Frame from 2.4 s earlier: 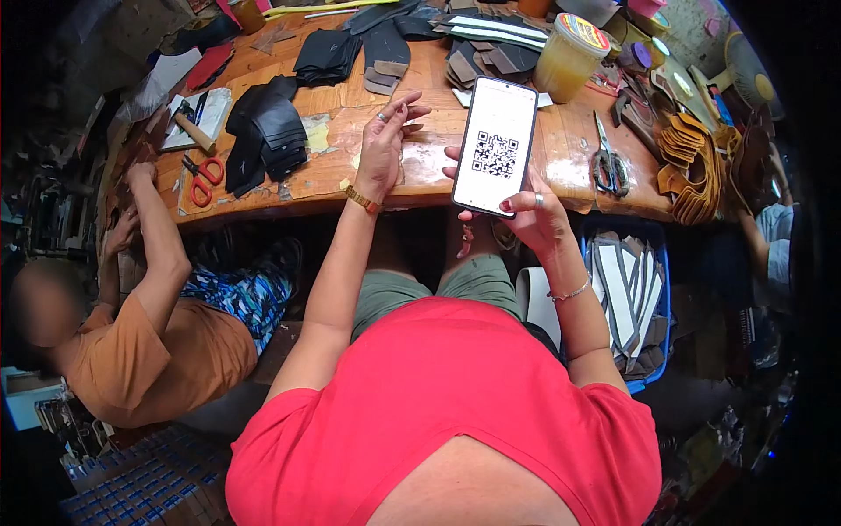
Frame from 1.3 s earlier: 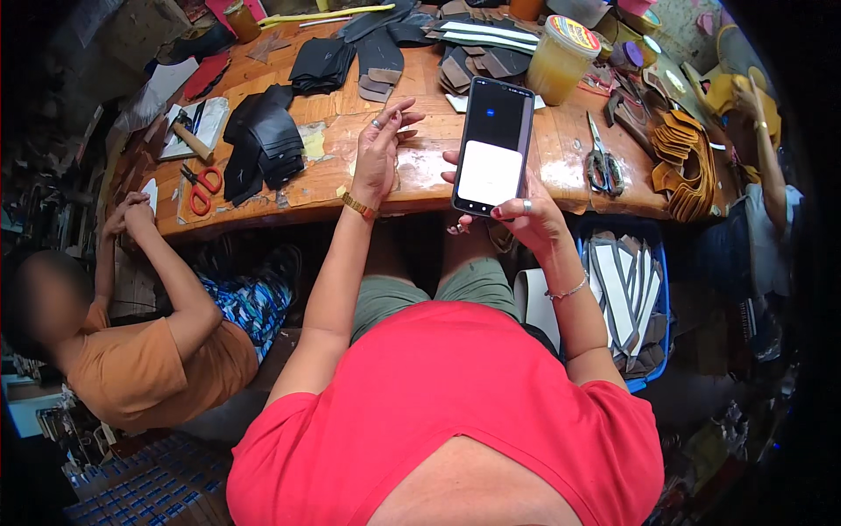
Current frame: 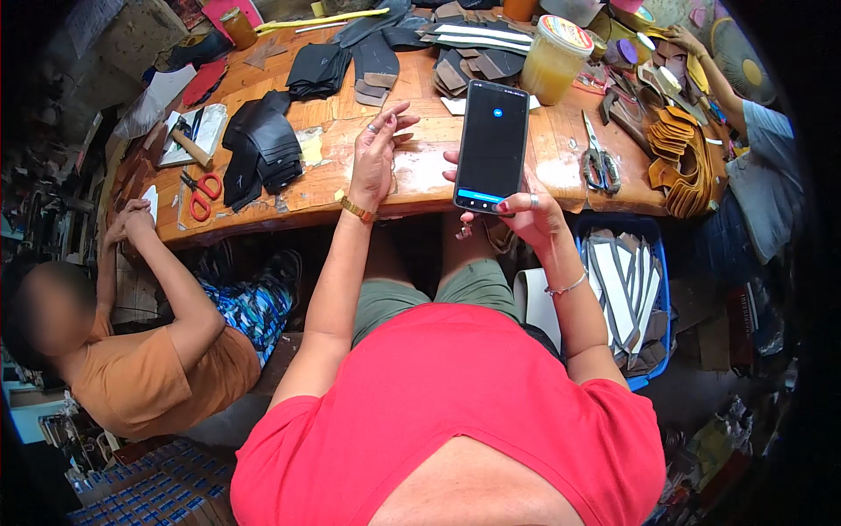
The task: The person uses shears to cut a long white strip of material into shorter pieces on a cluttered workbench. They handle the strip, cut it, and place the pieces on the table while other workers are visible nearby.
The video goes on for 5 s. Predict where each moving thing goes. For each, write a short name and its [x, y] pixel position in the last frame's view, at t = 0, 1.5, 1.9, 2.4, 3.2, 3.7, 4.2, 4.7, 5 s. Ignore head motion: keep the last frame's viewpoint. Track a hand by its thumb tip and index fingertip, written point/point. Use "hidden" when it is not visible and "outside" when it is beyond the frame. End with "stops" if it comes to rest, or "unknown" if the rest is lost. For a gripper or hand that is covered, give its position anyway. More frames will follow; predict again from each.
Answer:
smartphone: [491, 147] [550, 143] [556, 125] [523, 114] [468, 113] [465, 121] [597, 62] outside [548, 5]
left hand: [390, 116]/[406, 105] [389, 121]/[403, 107] [391, 124]/[404, 110] [400, 128]/[411, 113] [403, 128]/[415, 114] [415, 129]/[423, 113] [423, 143]/[427, 124] [431, 151]/[436, 131] [439, 154]/[442, 129]
right hand: [505, 205]/[470, 140] [583, 142]/[535, 125] [600, 127]/[541, 107] [559, 110]/[501, 100] [497, 103]/[450, 104] [495, 108]/[445, 114] [598, 81]/[589, 63] outside [561, 17]/outside

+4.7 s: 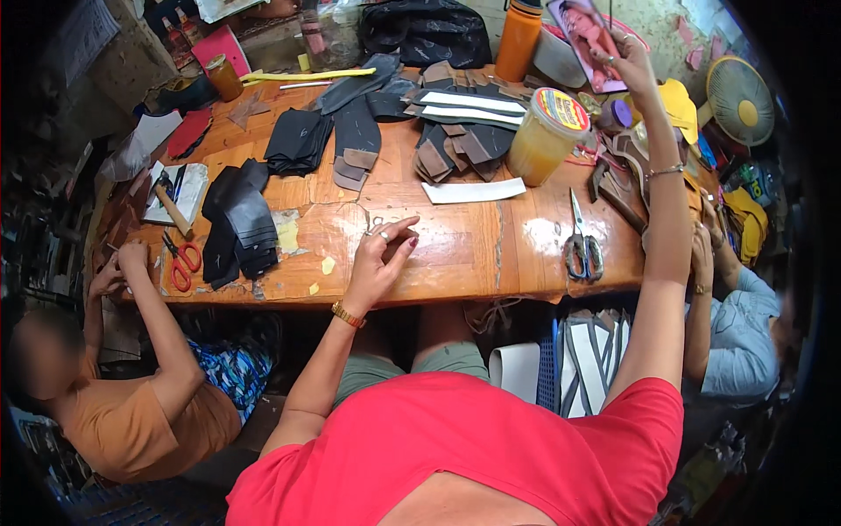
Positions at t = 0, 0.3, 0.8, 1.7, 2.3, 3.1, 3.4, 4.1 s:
smartphone: [590, 43] [541, 63] [516, 85] [529, 98] stops
stack of black leather pieces with white linings: [470, 108] [470, 108] [470, 108] [470, 108] [470, 108] [470, 108] [491, 110] [495, 100]
left hand: [409, 242]/[415, 220] [416, 247]/[421, 220] [418, 255]/[422, 226] [413, 236]/[417, 217] [486, 166]/[476, 131] [548, 142]/[529, 87] [480, 131]/[462, 89] [447, 95]/[460, 88]
right hand: [593, 49]/[592, 32] [555, 76]/[554, 56] [542, 89]/[524, 74] [588, 139]/[590, 126] [476, 202]/[476, 198] [468, 213]/[467, 208] stops

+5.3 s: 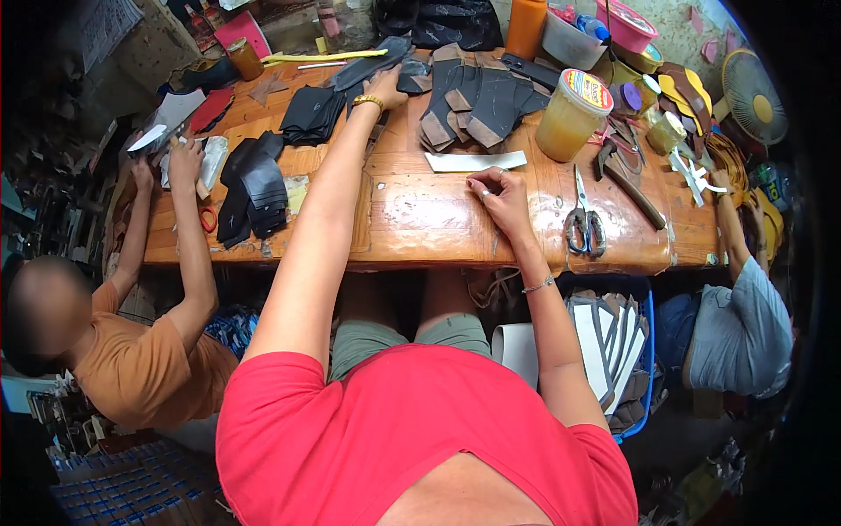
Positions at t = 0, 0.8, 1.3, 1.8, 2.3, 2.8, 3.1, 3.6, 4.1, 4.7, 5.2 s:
black leather piece with brown tips: [371, 66] [432, 223] [442, 221] [437, 224] [417, 243] stops
short white strip: [476, 162] [476, 162] [476, 162] [478, 160] [457, 221] [439, 211] [444, 198] [437, 208] [500, 165] [530, 174] [514, 165]
left hand: [401, 96]/[399, 64] [438, 224]/[440, 198] [391, 207]/[384, 182] [401, 222]/[387, 193] [410, 242]/[397, 199] [390, 212]/[392, 213] [392, 197]/[396, 185] [390, 202]/[389, 183] [389, 208]/[390, 190] [390, 221]/[389, 204] [382, 214]/[380, 199]
right hand: [471, 183]/[471, 180] [453, 218]/[461, 177] [509, 216]/[518, 194] [512, 152]/[523, 152] [501, 198]/[512, 180] [496, 217]/[494, 206] [506, 194]/[503, 184] [496, 208]/[495, 199] [551, 194]/[552, 188] [574, 190]/[574, 187] [560, 196]/[564, 189]

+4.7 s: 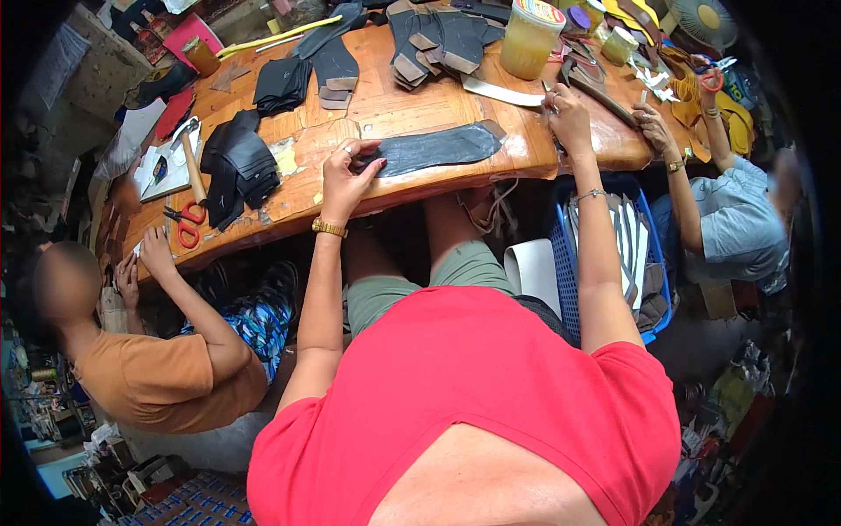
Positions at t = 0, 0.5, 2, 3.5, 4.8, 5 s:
long wide white strip: [531, 268] [531, 268] [531, 268] [468, 157] [429, 238] [429, 239]
bunch of white-lined leather pieces: hidden hidden [622, 249] [622, 249] [614, 236] [636, 233]
left hand: [382, 161]/[377, 145] [373, 155]/[369, 141] [370, 151]/[367, 139] [477, 182]/[421, 93] [329, 197]/[358, 155] [327, 197]/[356, 155]
right hand: [546, 103]/[546, 100] [536, 109]/[538, 102] [522, 306]/[535, 262] [537, 225]/[524, 191] [608, 257]/[624, 236] [627, 259]/[642, 242]

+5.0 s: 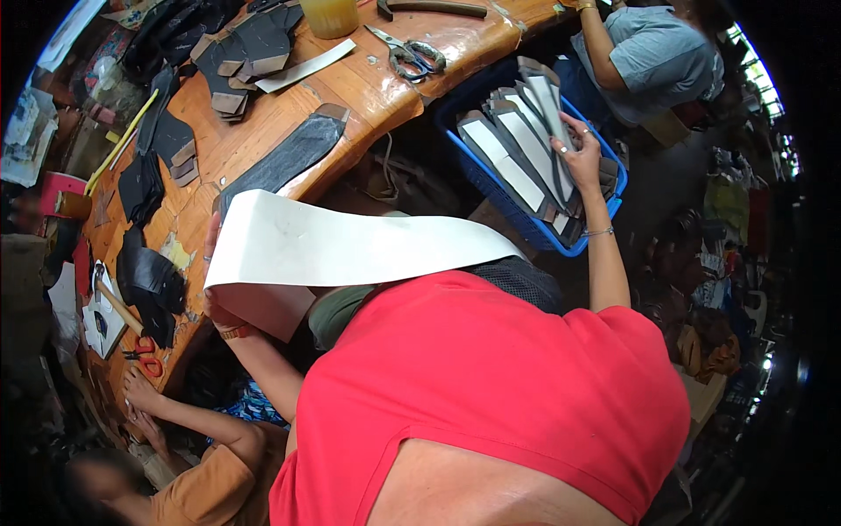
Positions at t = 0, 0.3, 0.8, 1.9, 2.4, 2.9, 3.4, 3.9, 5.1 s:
long wide white strip: [332, 247] [333, 247] [337, 247] [329, 249] [328, 247] [284, 192] [272, 178] [267, 177] [266, 19]
blue plastic basket of leather pieces: [531, 155] [528, 158] [532, 162] [549, 178] [548, 179] [502, 286] stops
bunch of white-lined leather pieces: [548, 112] [533, 130] [533, 130] [561, 129] [567, 136] hidden hidden hidden hidden
pile of black leather pieces with brown tips: [244, 58] [244, 58] [244, 58] [244, 58] [244, 58] [244, 58] [244, 58] [240, 52] [158, 111]
left hand: [213, 279]/[225, 214] [209, 275]/[222, 210] [204, 278]/[218, 213] [208, 289]/[217, 219] [206, 282]/[218, 211] [200, 238]/[228, 163] [211, 229]/[239, 163] [216, 229]/[244, 162] [136, 152]/[114, 143]
right hand: [550, 142]/[557, 118] [596, 145]/[611, 136] [613, 193]/[624, 179] [567, 151]/[580, 112] [566, 143]/[574, 119] [486, 100]/[483, 64] [253, 116]/[216, 71] [230, 76]/[224, 55] [449, 6]/outside

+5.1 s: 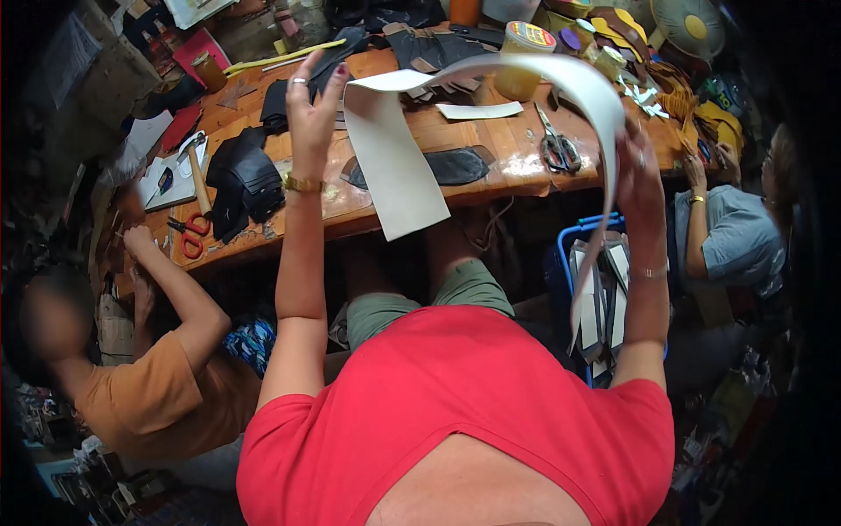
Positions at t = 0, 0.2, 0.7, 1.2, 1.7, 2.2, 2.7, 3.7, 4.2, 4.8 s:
long wide white strip: [506, 63] [533, 33] [401, 60] [424, 76] [380, 83] [398, 92] [396, 79] [396, 88] stops
metal shears with dark handles: [556, 143] [556, 143] [556, 143] [556, 143] [556, 143] [556, 141] [558, 180] [465, 209] stops
left hand: [339, 72]/[321, 50] [484, 163]/[488, 108] [439, 147]/[449, 129] [342, 207]/[407, 197] [380, 212]/[371, 180] [409, 152]/[405, 115] [410, 103]/[402, 66] [428, 144]/[406, 85] stops
right hand: [618, 136]/[603, 105] outside outside outside [487, 60]/[501, 64] [562, 148]/[567, 139] [537, 213]/[539, 192] [455, 243]/[455, 225] [455, 242]/[459, 231] [457, 248]/[461, 231]

